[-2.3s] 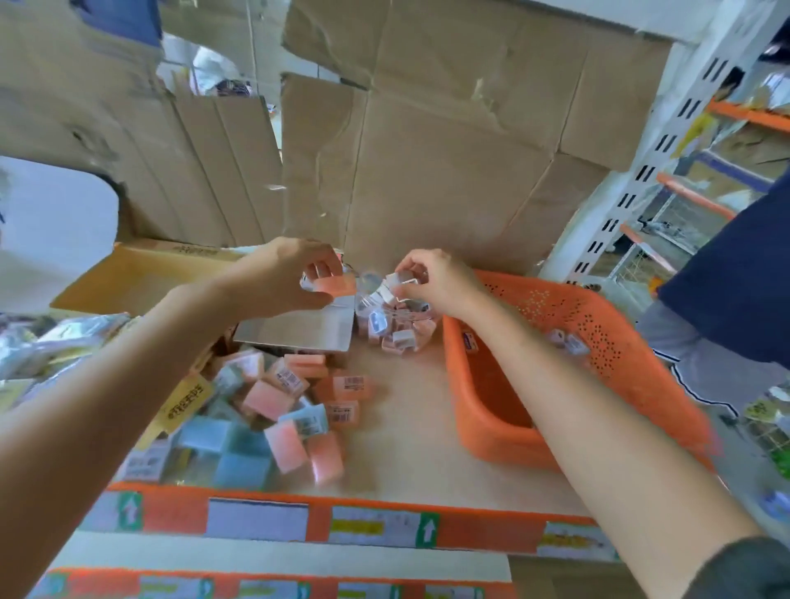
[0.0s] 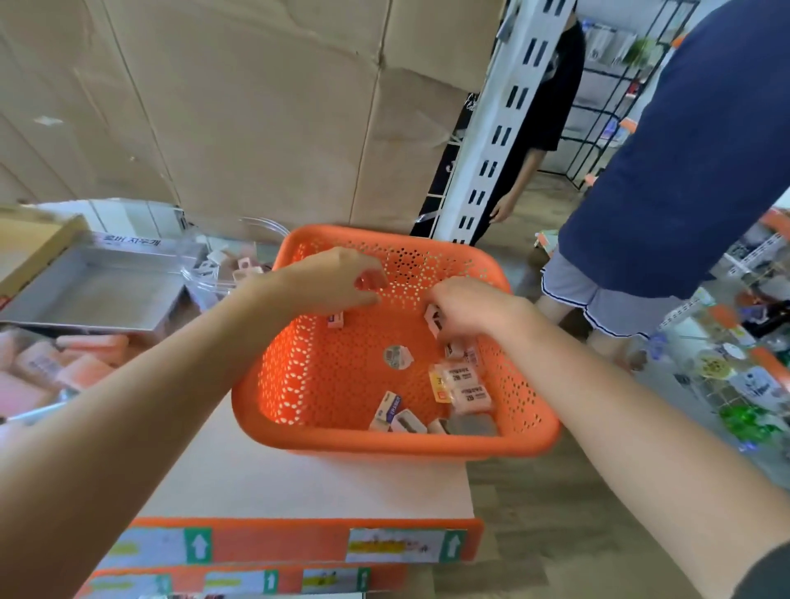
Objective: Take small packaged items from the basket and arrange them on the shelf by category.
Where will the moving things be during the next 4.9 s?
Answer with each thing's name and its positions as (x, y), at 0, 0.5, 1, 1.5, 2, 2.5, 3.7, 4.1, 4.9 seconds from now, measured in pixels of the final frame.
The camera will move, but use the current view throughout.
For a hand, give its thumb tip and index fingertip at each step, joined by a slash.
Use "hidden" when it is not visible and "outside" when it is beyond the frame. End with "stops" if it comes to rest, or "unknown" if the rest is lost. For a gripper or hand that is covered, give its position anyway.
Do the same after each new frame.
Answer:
white eraser with blue sleeve: (336, 319) (335, 284) (333, 243) (152, 216) (20, 230) outside hidden hidden hidden
small pale pencil sharpener: (434, 321) (429, 313) (410, 266) (238, 229) hidden hidden hidden hidden hidden
right hand: (439, 334)/(428, 317) (428, 329)/(426, 311) (394, 288)/(401, 271) (226, 252)/(230, 227) (109, 253)/(121, 230) outside outside outside (196, 341)/(204, 283)

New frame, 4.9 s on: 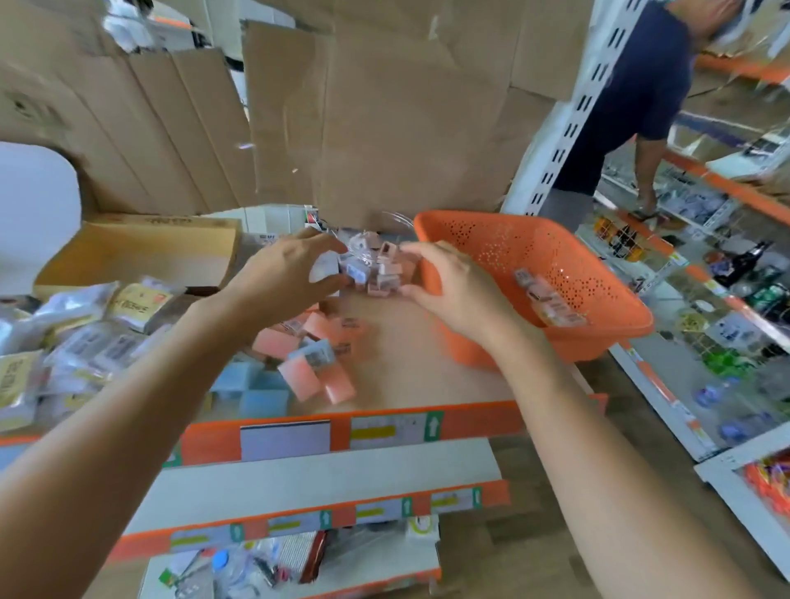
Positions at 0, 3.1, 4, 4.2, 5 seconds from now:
eraser packet with yellow label: (562, 312) (519, 276) (443, 223) (431, 207) (227, 261)
left hand: (346, 276)/(344, 246) (472, 260)/(470, 240) (379, 227)/(374, 213) (341, 220)/(338, 202) (110, 239)/(105, 215)
right hand: (406, 289)/(401, 249) (519, 264)/(523, 257) (442, 211)/(446, 204) (431, 195)/(435, 189) (215, 250)/(232, 241)

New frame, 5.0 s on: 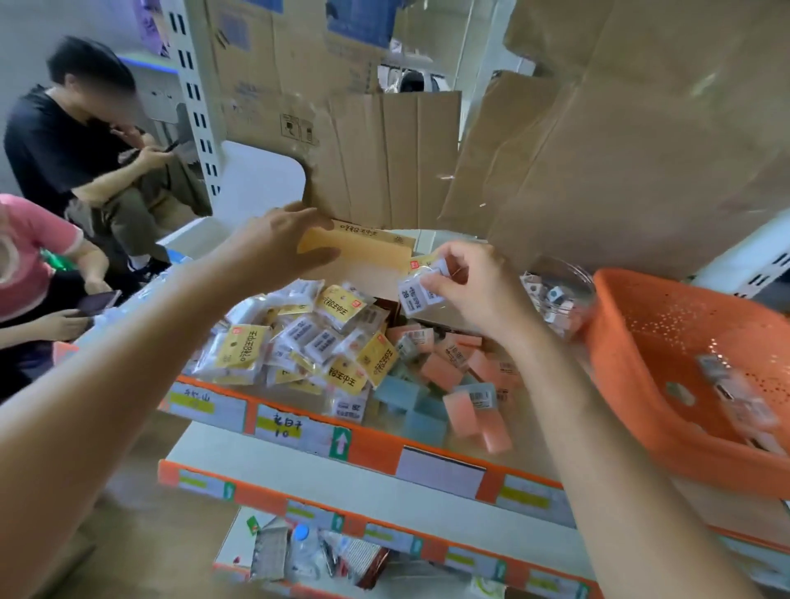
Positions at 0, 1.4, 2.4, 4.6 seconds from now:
eraser packet with yellow label: (422, 287) (324, 305) hidden hidden
left hand: (336, 248)/(333, 224) (287, 251)/(297, 225) (569, 310)/(559, 276) (676, 430)/(665, 407)
right hand: (417, 275)/(430, 268) (317, 279)/(335, 251) (630, 343)/(628, 310) (708, 421)/(683, 372)

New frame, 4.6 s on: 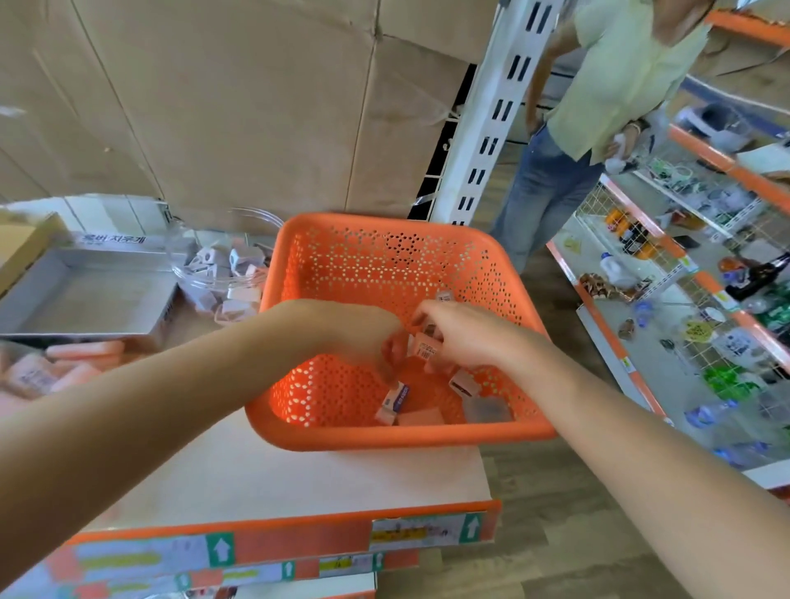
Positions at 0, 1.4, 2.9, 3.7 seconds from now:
pink eraser with barcode: (426, 347) (299, 257) hidden hidden
white eraser with blue sleeve: (394, 400) (129, 245) hidden outside
left hand: (395, 388)/(397, 362) (156, 263)/(170, 250) outside outside
right hand: (423, 370)/(410, 319) (282, 281)/(281, 247) outside outside

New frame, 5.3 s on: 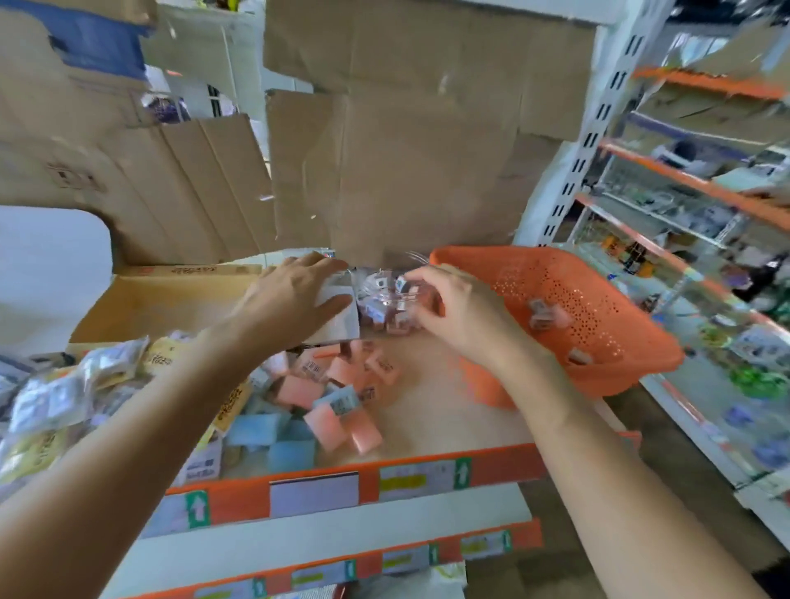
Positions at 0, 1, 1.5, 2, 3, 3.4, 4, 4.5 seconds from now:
small pale pencil sharpener: hidden (579, 359) (562, 338) (581, 298) (573, 295) (574, 290) (509, 277) (403, 262)
translucent blue eraser: hidden (608, 370) (608, 370) (608, 370) (571, 377) (568, 348) (439, 273) (326, 298)
left hand: (353, 290)/(350, 254) (510, 297)/(498, 277) unknown
right hand: (412, 307)/(404, 278) (552, 306)/(529, 289) (574, 367)/(538, 337) (575, 307)/(561, 299) (567, 301)/(557, 295) (568, 297)/(557, 287) (500, 282)/(488, 266) (397, 261)/(395, 247)

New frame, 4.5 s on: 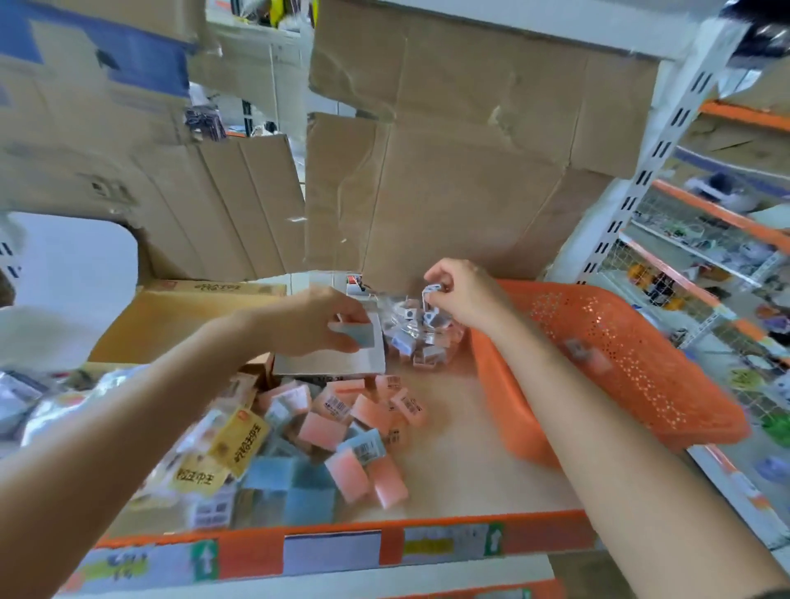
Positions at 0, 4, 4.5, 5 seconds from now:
small pink pencil sharpener: (645, 434) (645, 434) (583, 374) (520, 313)
gray sharpener and pink eraser bunch: hidden (592, 317) (587, 315) (568, 312)
right hand: (426, 294)/(425, 279) (579, 325)/(582, 312) (579, 327)/(580, 313) (559, 308)/(561, 305)

